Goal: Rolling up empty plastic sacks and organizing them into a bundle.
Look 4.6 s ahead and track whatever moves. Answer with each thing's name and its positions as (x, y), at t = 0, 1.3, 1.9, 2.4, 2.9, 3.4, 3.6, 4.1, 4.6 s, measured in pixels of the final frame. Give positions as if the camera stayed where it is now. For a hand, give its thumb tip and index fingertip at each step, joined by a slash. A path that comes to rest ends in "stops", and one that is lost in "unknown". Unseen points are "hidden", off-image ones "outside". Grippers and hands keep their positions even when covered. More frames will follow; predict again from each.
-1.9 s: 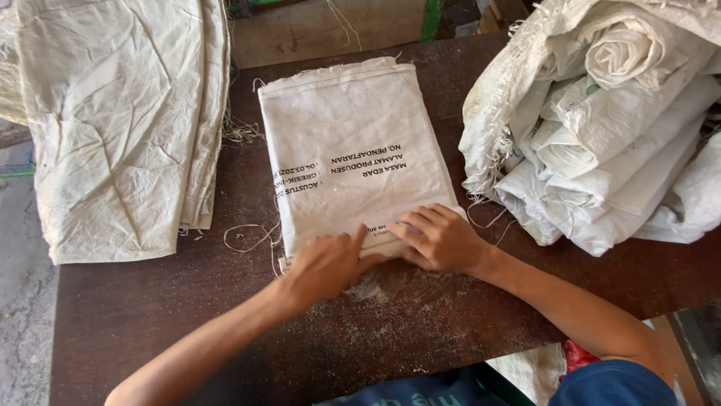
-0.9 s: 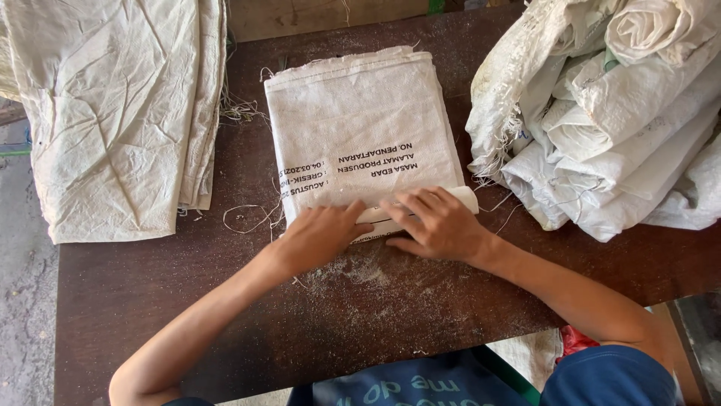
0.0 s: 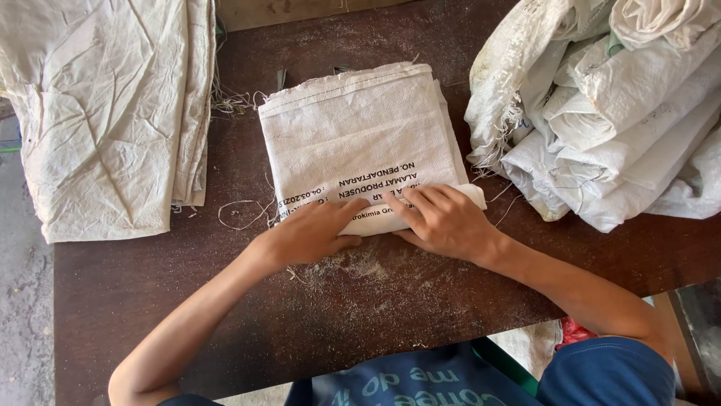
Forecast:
white woven sack with black print: (364, 152) (355, 162) (362, 167) (358, 165) (362, 169) (361, 158) (358, 158) (366, 158) (359, 149)
left hand: (358, 241)/(366, 205) (358, 238)/(355, 187) (365, 232)/(361, 184) (361, 212)/(352, 178) (365, 224)/(349, 167) (360, 189)/(337, 150) (363, 192)/(340, 152) (375, 190)/(350, 135) (372, 150)/(337, 136)
right hand: (392, 230)/(387, 192) (399, 202)/(378, 190) (394, 217)/(382, 188) (379, 217)/(369, 174) (380, 211)/(371, 176) (367, 197)/(356, 140) (366, 190)/(359, 142) (374, 179)/(372, 155) (371, 182)/(365, 116)

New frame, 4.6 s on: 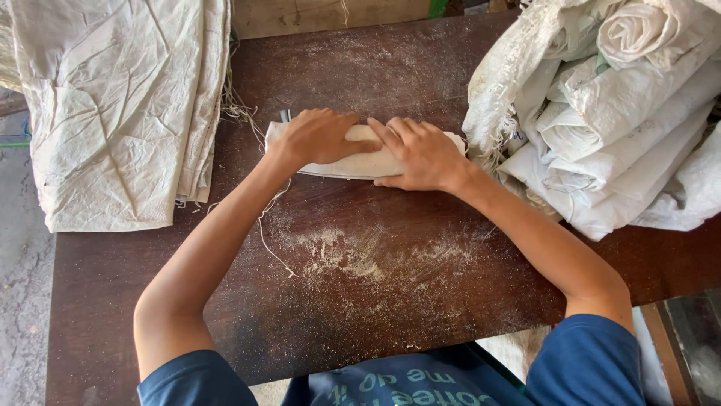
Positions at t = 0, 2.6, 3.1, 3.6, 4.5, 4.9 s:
white woven sack with black print: (363, 152) (655, 241) (651, 229) (668, 228) (711, 190) (692, 214)
right hand: (373, 185)/(371, 121) (653, 234)/(645, 223) (651, 225)/(636, 211) (700, 204)/(695, 181) outside (651, 268)/(660, 275)

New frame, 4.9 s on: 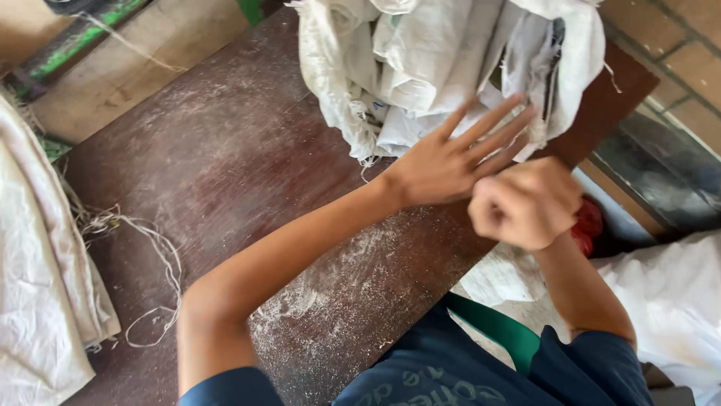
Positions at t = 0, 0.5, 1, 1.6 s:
wrinkled cream plastic sack: (28, 271) (28, 271) outside outside
left hand: (477, 156)/(529, 135) (160, 216)/(100, 182) (61, 286)/(24, 298) outside
right hand: (478, 179)/(483, 185) (202, 240)/(185, 235) (150, 264)/(124, 266) (104, 266)/(92, 258)

